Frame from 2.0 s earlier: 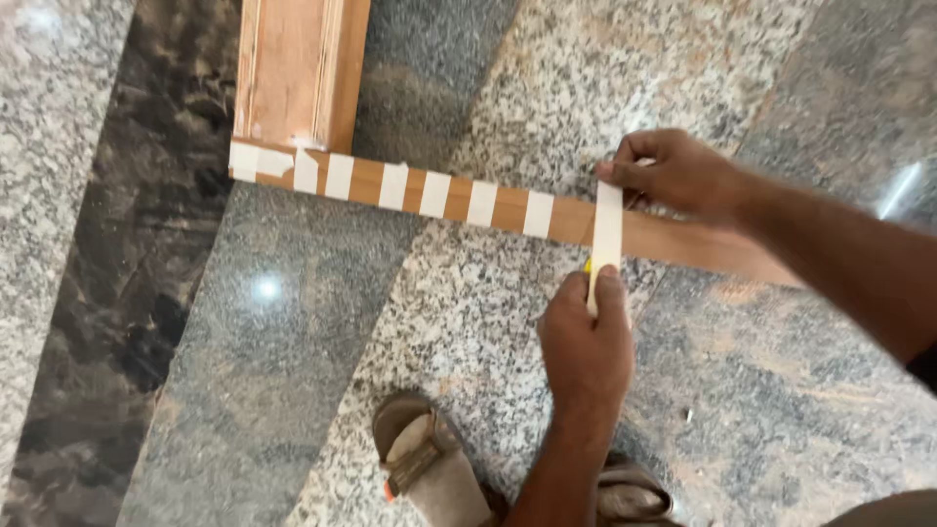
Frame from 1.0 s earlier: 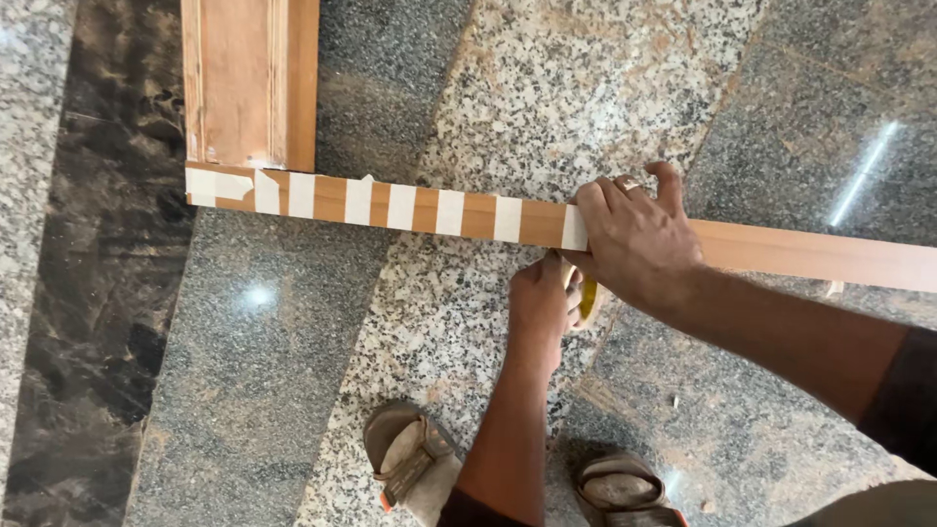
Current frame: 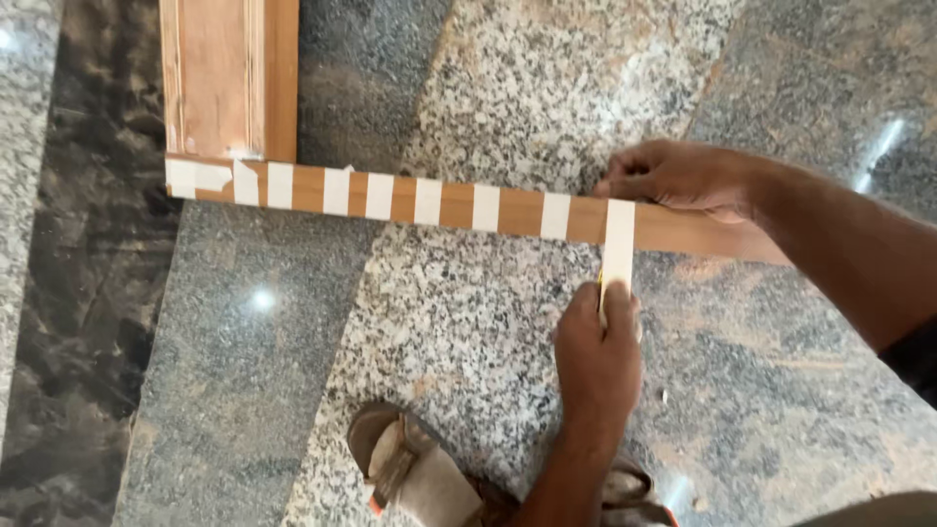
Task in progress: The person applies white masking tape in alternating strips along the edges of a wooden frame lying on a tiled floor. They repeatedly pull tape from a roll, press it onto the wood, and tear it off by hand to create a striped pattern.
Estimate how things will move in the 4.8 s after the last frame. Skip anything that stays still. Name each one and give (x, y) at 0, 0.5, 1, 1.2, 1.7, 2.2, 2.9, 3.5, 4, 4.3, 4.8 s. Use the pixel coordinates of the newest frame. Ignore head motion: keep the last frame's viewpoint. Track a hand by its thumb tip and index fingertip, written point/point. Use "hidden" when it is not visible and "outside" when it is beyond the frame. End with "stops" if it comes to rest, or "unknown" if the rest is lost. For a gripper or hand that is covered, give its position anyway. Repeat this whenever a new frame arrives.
masking tape roll with yellow core: (612, 300) (602, 312) (650, 372) (622, 323) (647, 322) (625, 318) (666, 378) (703, 327) (704, 335) (694, 332) (672, 328)
left hand: (615, 289)/(629, 306) (600, 275)/(610, 318) (641, 328)/(656, 345) (641, 342)/(649, 331) (657, 306)/(676, 339) (630, 300)/(648, 334) (652, 334)/(669, 357) (732, 345)/(740, 345) (724, 336)/(731, 358) (722, 339)/(724, 348) (688, 321)/(697, 343)
right hand: (597, 192)/(616, 210) (599, 276)/(607, 215) (610, 273)/(607, 216) (616, 293)/(623, 191) (649, 203)/(676, 211) (637, 227)/(631, 219) (625, 287)/(648, 232) (718, 313)/(721, 289) (730, 211)/(729, 216) (701, 233)/(691, 210) (716, 237)/(702, 219)

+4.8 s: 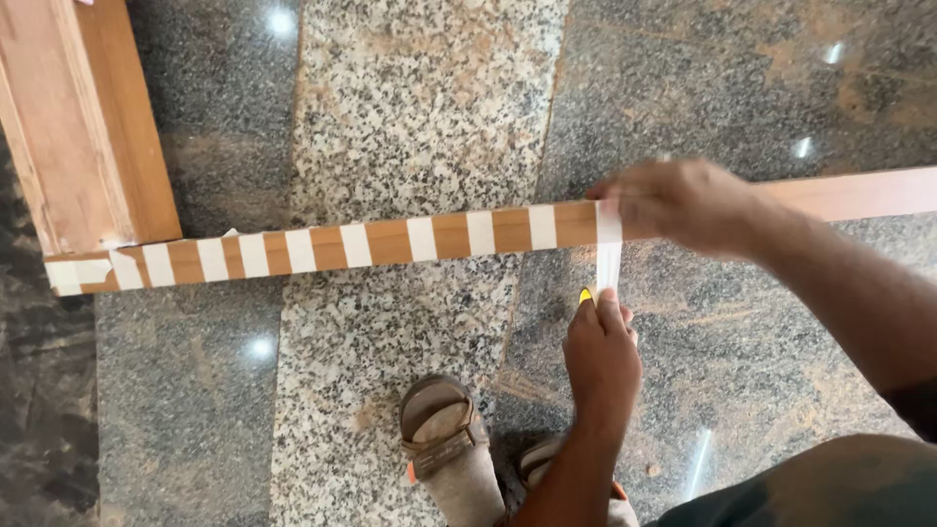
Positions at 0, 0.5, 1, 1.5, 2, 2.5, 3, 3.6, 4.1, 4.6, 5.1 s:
masking tape roll with yellow core: (594, 302) (600, 311) (596, 314) (684, 411) (492, 152) (484, 224) (695, 309) (666, 340) (652, 327) (667, 340) (691, 343)
left hand: (605, 293)/(624, 311) (602, 276)/(621, 312) (596, 263)/(610, 292) (686, 365)/(700, 396) (511, 144)/(516, 152) (523, 277)/(504, 252) (730, 360)/(740, 337) (687, 319)/(704, 343) (654, 318)/(686, 343) (648, 293)/(668, 321) (718, 354)/(718, 368)
right hand: (604, 206)/(599, 189) (600, 266)/(613, 212) (614, 248)/(625, 208) (612, 247)/(629, 205) (617, 255)/(618, 200) (757, 259)/(764, 206) (721, 347)/(687, 284) (660, 214)/(676, 223) (637, 207)/(631, 206) (652, 299)/(664, 244) (663, 307)/(663, 221)

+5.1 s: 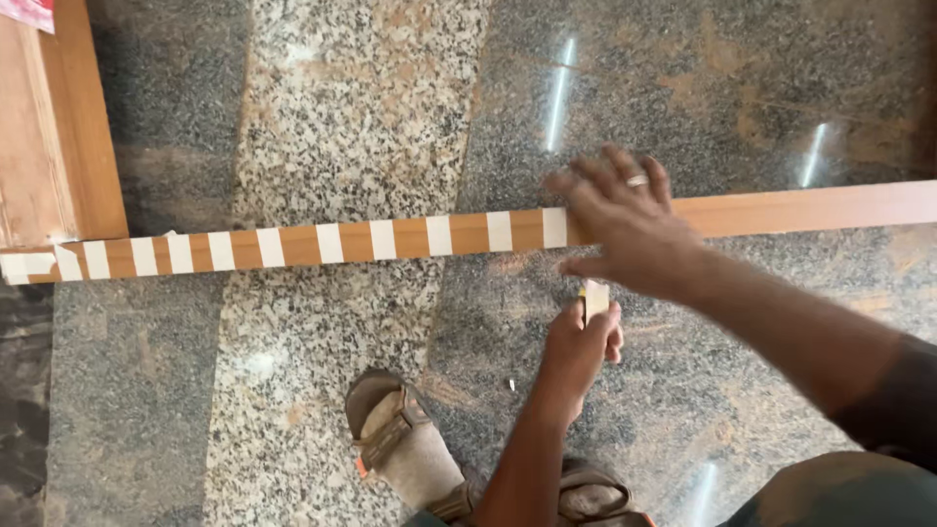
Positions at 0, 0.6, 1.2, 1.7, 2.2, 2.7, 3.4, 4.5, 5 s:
masking tape roll with yellow core: (594, 305) (612, 297) (621, 300) (621, 300) (644, 309) (686, 279) (690, 281) (801, 411) (768, 312)
left hand: (616, 312)/(619, 327) (623, 290)/(645, 309) (608, 285)/(634, 308) (602, 266)/(617, 288) (664, 329)/(662, 295) (709, 266)/(733, 293) (694, 270)/(721, 293) (798, 357)/(807, 388) (778, 311)/(753, 351)
right hand: (562, 268)/(561, 191) (600, 190)/(621, 205) (604, 250)/(598, 200) (614, 262)/(631, 212) (649, 293)/(654, 197) (672, 162)/(687, 172) (686, 194)/(680, 192) (679, 243)/(698, 195) (732, 254)/(730, 206)

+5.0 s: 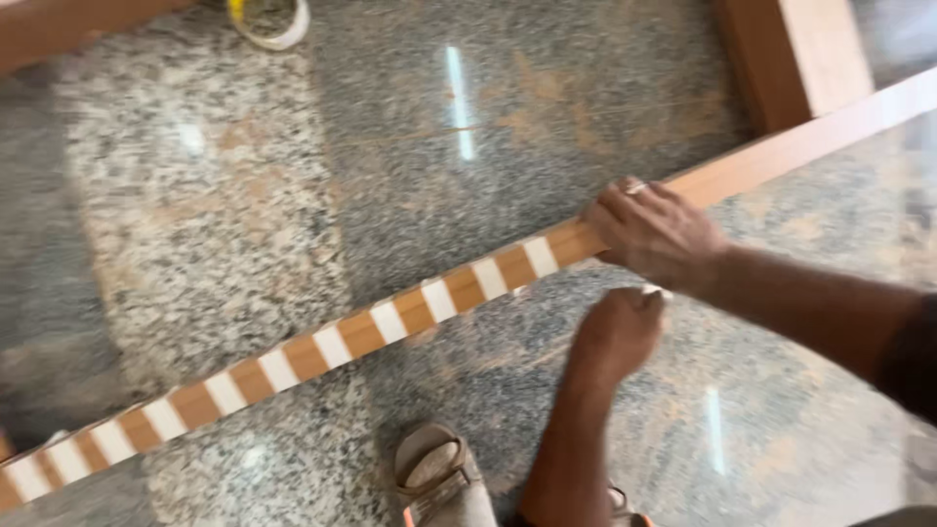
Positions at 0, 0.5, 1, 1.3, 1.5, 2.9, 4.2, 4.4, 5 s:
masking tape roll with yellow core: (654, 297) (595, 275) (679, 221) (632, 264) (617, 267) (657, 261) (657, 288) (693, 305) (690, 261)
left hand: (661, 295)/(657, 334) (621, 291)/(620, 272) (722, 227)/(714, 222) (646, 249)/(664, 267) (629, 250)/(649, 261) (688, 275)/(682, 260) (619, 261)/(645, 278) (660, 282)/(677, 295) (720, 278)/(711, 254)
right hand: (614, 253)/(596, 214) (610, 244)/(587, 211) (644, 183)/(646, 193) (571, 190)/(581, 203) (555, 209)/(568, 217) (661, 266)/(625, 235) (648, 251)/(636, 210) (652, 253)/(636, 210) (714, 260)/(678, 231)

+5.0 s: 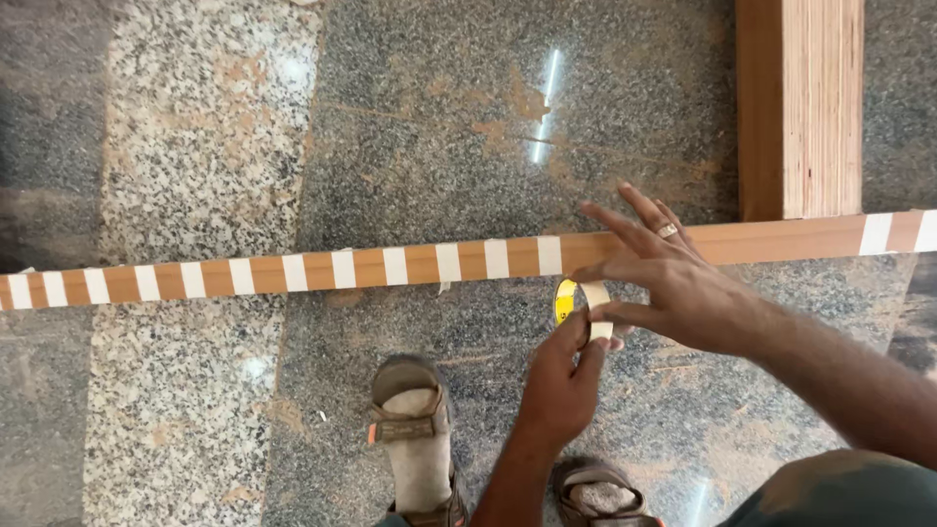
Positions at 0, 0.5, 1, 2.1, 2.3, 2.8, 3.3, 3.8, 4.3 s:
masking tape roll with yellow core: (583, 310) (594, 306) (614, 320) (607, 322) (600, 323) (618, 333) (685, 326) (653, 298) (652, 324)
left hand: (599, 338)/(609, 312) (614, 332)/(615, 300) (625, 330)/(638, 327) (600, 294)/(618, 324) (591, 292)/(609, 315) (647, 342)/(645, 339) (702, 336)/(704, 337) (669, 302)/(688, 320) (639, 285)/(657, 313)
right hand: (597, 317)/(584, 276) (618, 312)/(612, 289) (615, 308)/(618, 295) (599, 293)/(601, 241) (607, 291)/(618, 250) (626, 301)/(620, 203) (681, 264)/(688, 273) (612, 220)/(625, 219) (642, 289)/(662, 253)

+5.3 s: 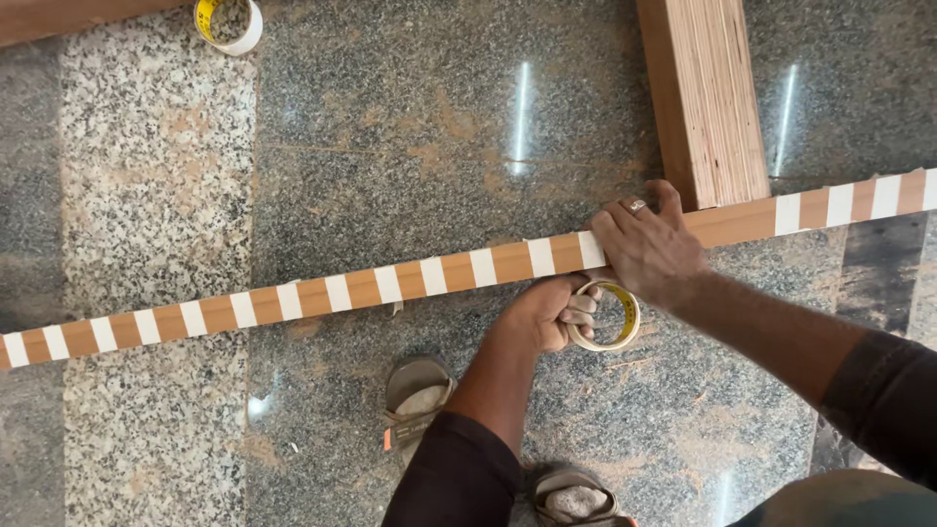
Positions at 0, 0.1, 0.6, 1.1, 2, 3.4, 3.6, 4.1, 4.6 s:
masking tape roll with yellow core: (603, 315) (611, 338) (641, 317) (638, 315) (645, 289) (629, 289) (635, 293) (634, 318) (654, 355)
left hand: (585, 281)/(589, 297) (608, 300)/(615, 319) (658, 356)/(664, 330) (652, 305)/(677, 329) (658, 295)/(681, 304) (638, 284)/(663, 307) (640, 281)/(661, 316) (624, 287)/(644, 310) (661, 356)/(655, 390)
right hand: (586, 276)/(606, 228) (592, 271)/(610, 231) (661, 303)/(651, 278) (657, 216)/(663, 222) (605, 226)/(610, 220) (637, 256)/(631, 185) (638, 267)/(626, 210) (639, 269)/(641, 230) (647, 285)/(642, 226)

